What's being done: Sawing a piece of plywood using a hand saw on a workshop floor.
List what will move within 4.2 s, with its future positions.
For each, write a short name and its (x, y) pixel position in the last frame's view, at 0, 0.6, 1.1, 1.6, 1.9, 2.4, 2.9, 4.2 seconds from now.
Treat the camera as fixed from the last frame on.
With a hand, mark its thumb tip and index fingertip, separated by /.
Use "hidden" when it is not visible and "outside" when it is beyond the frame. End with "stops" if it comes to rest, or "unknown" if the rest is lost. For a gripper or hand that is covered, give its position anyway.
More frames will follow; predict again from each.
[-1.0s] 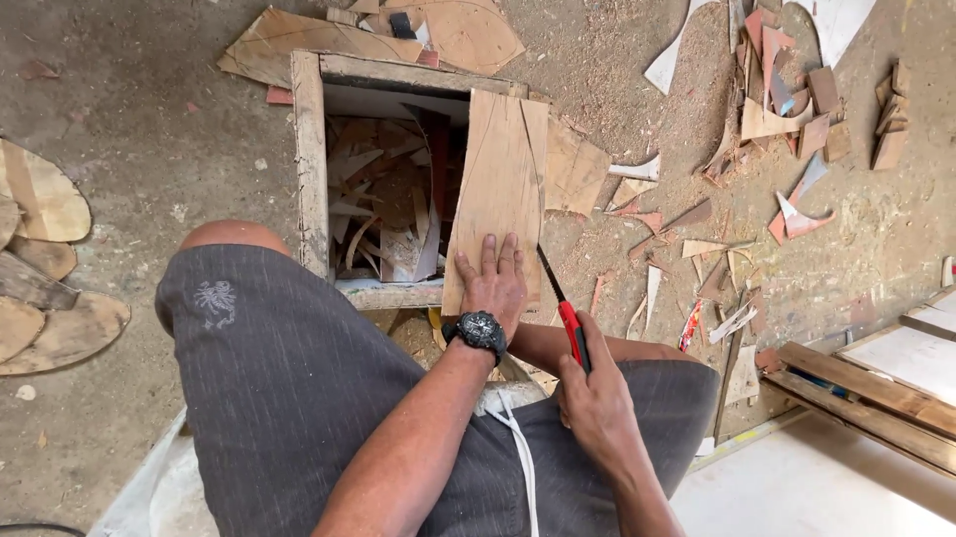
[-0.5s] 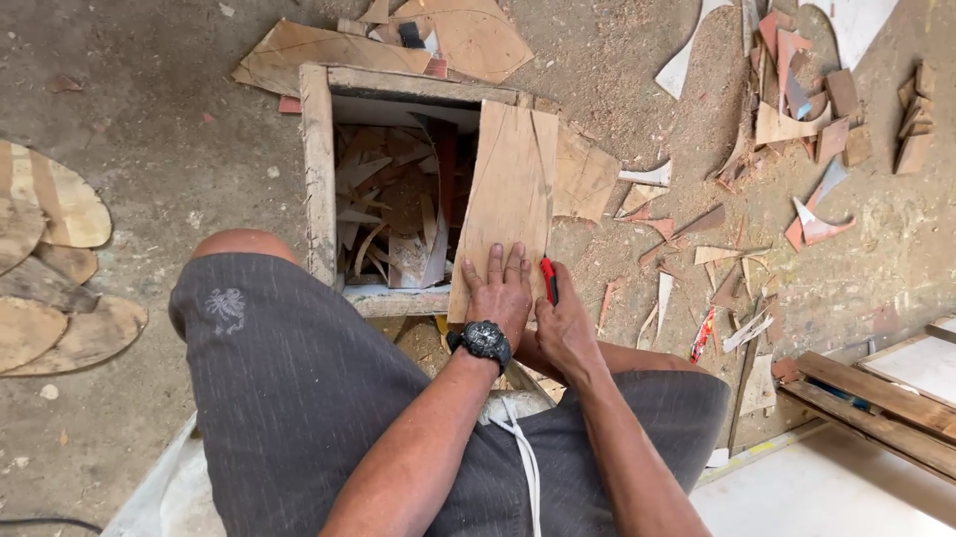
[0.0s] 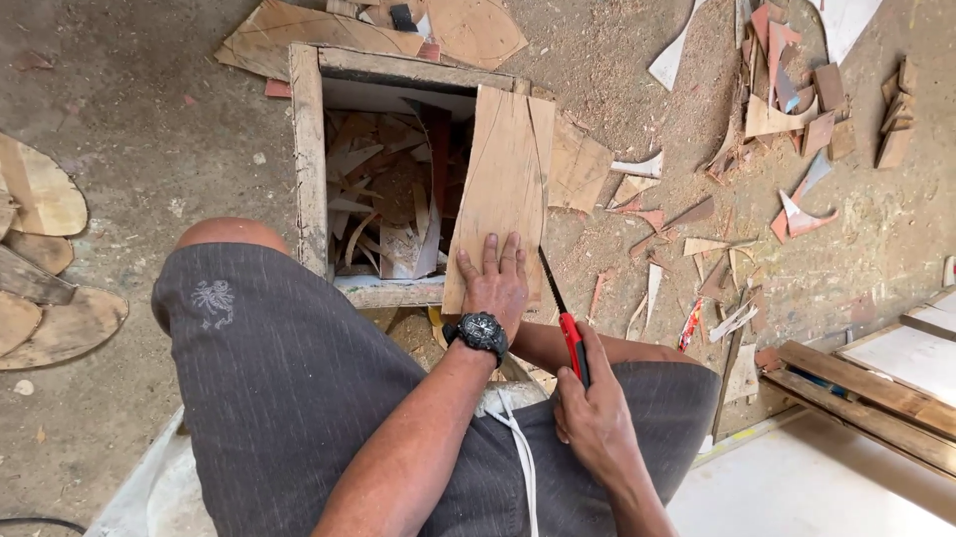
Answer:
hand saw with red and black handle: (568, 324) (545, 258) (541, 252) (566, 311) (541, 257) (561, 304) (539, 261) (542, 261)
right hand: (563, 362)/(571, 317) (544, 288)/(552, 250) (541, 277)/(548, 246) (560, 349)/(577, 304) (534, 288)/(539, 244) (554, 345)/(565, 297) (536, 285)/(544, 248) (542, 289)/(552, 254)

